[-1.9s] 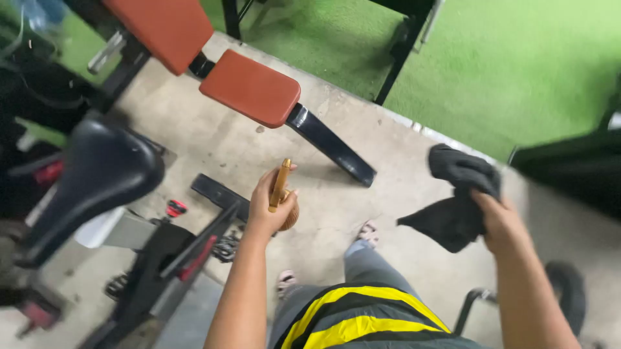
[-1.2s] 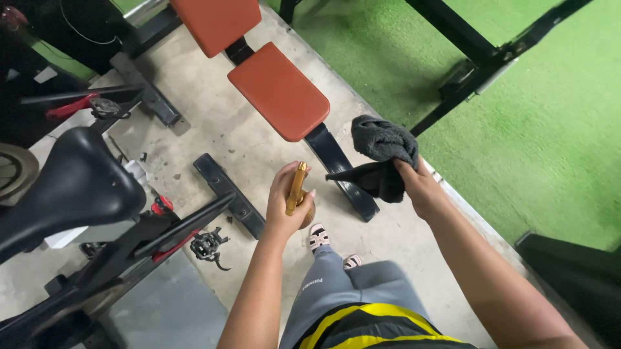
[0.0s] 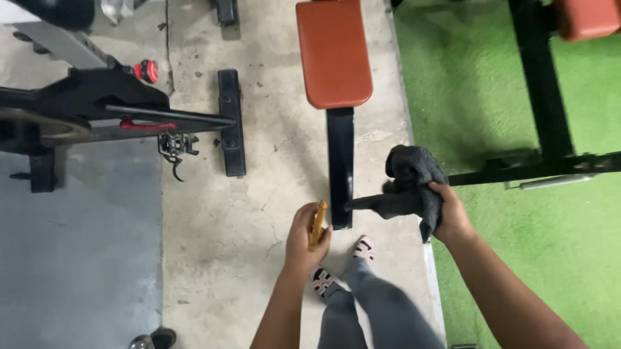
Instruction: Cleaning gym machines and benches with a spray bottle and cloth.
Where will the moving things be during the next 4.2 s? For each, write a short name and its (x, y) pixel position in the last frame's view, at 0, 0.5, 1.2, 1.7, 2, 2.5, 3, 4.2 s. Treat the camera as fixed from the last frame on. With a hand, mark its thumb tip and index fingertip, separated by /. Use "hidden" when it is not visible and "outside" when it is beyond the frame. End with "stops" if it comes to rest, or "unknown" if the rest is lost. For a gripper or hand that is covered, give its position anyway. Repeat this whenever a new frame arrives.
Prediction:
amber spray bottle: (317, 228) (333, 186) (333, 198) (322, 202) (322, 204) (319, 201) (327, 203) (316, 142)
dark grey cloth: (409, 186) (388, 174) (335, 122) (350, 207) (344, 168) (346, 183) (348, 183) (372, 102)
left hand: (329, 228)/(318, 206) (339, 184)/(330, 170) (338, 194)/(327, 181) (327, 198)/(320, 187) (327, 200)/(320, 189) (324, 197)/(315, 186) (332, 199)/(324, 188) (323, 137)/(314, 122)
right hand: (434, 183)/(421, 178) (397, 177)/(395, 170) (341, 142)/(334, 123) (357, 219)/(339, 217) (345, 175)/(338, 169) (344, 202)/(334, 196) (350, 197)/(343, 189) (378, 98)/(379, 89)

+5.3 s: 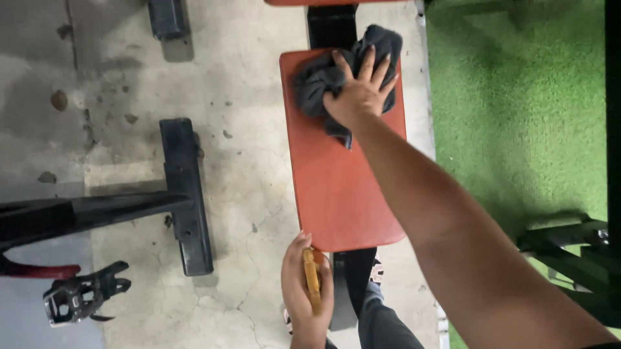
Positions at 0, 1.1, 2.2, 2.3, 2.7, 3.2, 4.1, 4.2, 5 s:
amber spray bottle: (312, 276) (320, 212) (320, 261) (315, 283) (294, 304) (317, 305) (330, 229) (333, 223) (343, 224)
dark grey cloth: (344, 80) (341, 58) (319, 188) (329, 182) (322, 138) (396, 171) (380, 80) (376, 88) (399, 202)
left hand: (321, 263)/(307, 239) (323, 200)/(312, 175) (325, 246)/(315, 219) (321, 264)/(310, 240) (302, 287)/(288, 260) (326, 290)/(315, 262) (334, 214)/(322, 191) (337, 207)/(325, 185) (350, 219)/(335, 186)
right hand: (324, 97)/(333, 50) (321, 93)/(345, 41) (340, 223)/(311, 197) (364, 212)/(326, 181) (312, 182)/(308, 145) (406, 190)/(410, 163) (363, 112)/(392, 78) (367, 130)/(385, 92) (412, 223)/(418, 199)

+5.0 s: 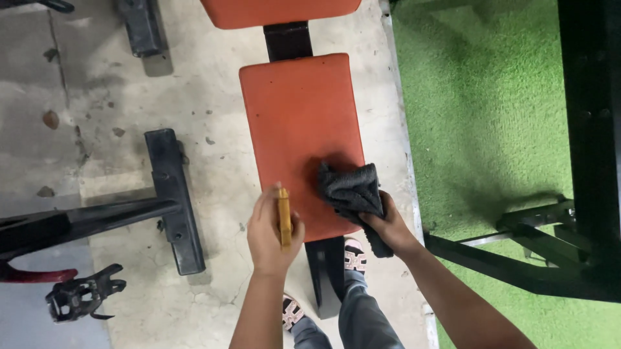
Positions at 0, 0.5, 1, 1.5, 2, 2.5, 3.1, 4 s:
amber spray bottle: (286, 218) (292, 249) (253, 247) (257, 234) (257, 219) (276, 193) (275, 190) (278, 182)
dark grey cloth: (353, 196) (329, 101) (289, 204) (256, 78) (322, 216) (299, 85) (346, 196) (266, 64)
left hand: (293, 214)/(277, 186) (300, 243)/(294, 221) (258, 236)/(240, 219) (262, 224)/(249, 213) (263, 208)/(246, 199) (278, 180)/(269, 165) (280, 177)/(264, 156) (279, 176)/(259, 153)
right hand: (364, 214)/(371, 192) (338, 126)/(350, 103) (313, 253)/(298, 248) (253, 104)/(249, 71) (334, 242)/(314, 236) (320, 88)/(315, 50) (360, 228)/(378, 198) (257, 96)/(231, 54)

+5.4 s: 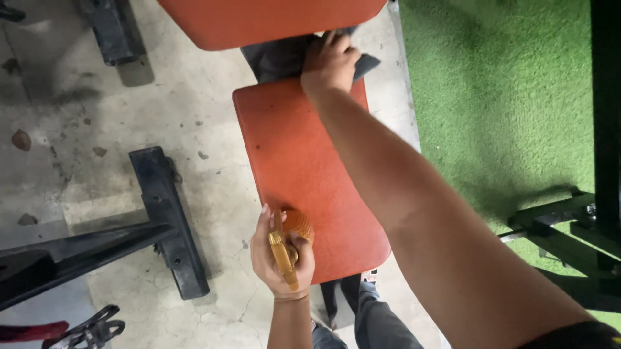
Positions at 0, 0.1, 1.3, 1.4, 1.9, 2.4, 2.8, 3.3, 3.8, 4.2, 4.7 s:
amber spray bottle: (289, 246) (292, 246) (279, 250) (278, 271) outside outside hidden hidden hidden hidden hidden
dark grey cloth: (299, 58) (304, 60) (313, 198) (317, 225) (396, 342) outside hidden hidden hidden hidden hidden
left hand: (289, 237)/(264, 212) (288, 234)/(267, 212) (284, 238)/(258, 212) (285, 261)/(257, 230) outside unknown
right hand: (317, 63)/(324, 45) (315, 71)/(321, 54) (322, 226)/(307, 203) (330, 253)/(316, 232) outside/(404, 324) outside unknown

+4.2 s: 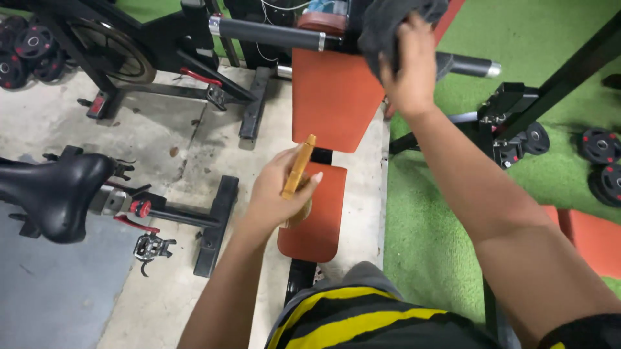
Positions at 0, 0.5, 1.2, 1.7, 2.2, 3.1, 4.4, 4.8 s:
amber spray bottle: (298, 184) (314, 158) (307, 169) (318, 167) (324, 167) (344, 141) (403, 112) (350, 128)
dark grey cloth: (398, 34) (369, 37) (368, 54) (317, 38) (404, 61) (453, 66) (459, 62) (397, 52)
left hand: (319, 177)/(309, 146) (331, 149)/(315, 122) (319, 154)/(299, 133) (330, 153)/(307, 133) (335, 154)/(313, 129) (355, 133)/(345, 105) (420, 95)/(413, 77) (357, 108)/(340, 81)
right hand: (388, 58)/(399, 30) (351, 42)/(354, 22) (352, 75)/(338, 56) (314, 55)/(298, 38) (422, 82)/(415, 61) (468, 87)/(474, 60) (452, 73)/(467, 37) (378, 65)/(368, 42)

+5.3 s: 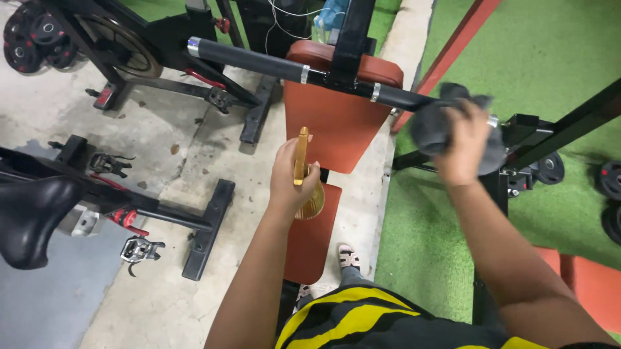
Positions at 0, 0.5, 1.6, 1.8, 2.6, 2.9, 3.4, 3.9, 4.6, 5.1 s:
amber spray bottle: (306, 182) (302, 180) (250, 209) (249, 210) (271, 189) (282, 181) (320, 116) (328, 98) stops
dark grey cloth: (451, 129) (417, 110) (215, 53) (228, 64) (271, 77) (320, 74) (330, 42) outside (356, 16) outside
left hand: (315, 164)/(308, 137) (312, 165)/(306, 137) (251, 193)/(232, 168) (252, 194)/(233, 172) (277, 173)/(261, 148) (288, 166)/(275, 139) (331, 111)/(313, 70) (339, 98)/(329, 47) (332, 95)/(327, 45) (333, 97)/(327, 47)
right hand: (432, 138)/(445, 111) (414, 131)/(413, 109) (207, 54)/(186, 23) (227, 69)/(200, 44) (279, 75)/(267, 47) (347, 72)/(340, 47) (339, 66)/(326, 35) (357, 5)/outside (350, 47)/(358, 12) outside

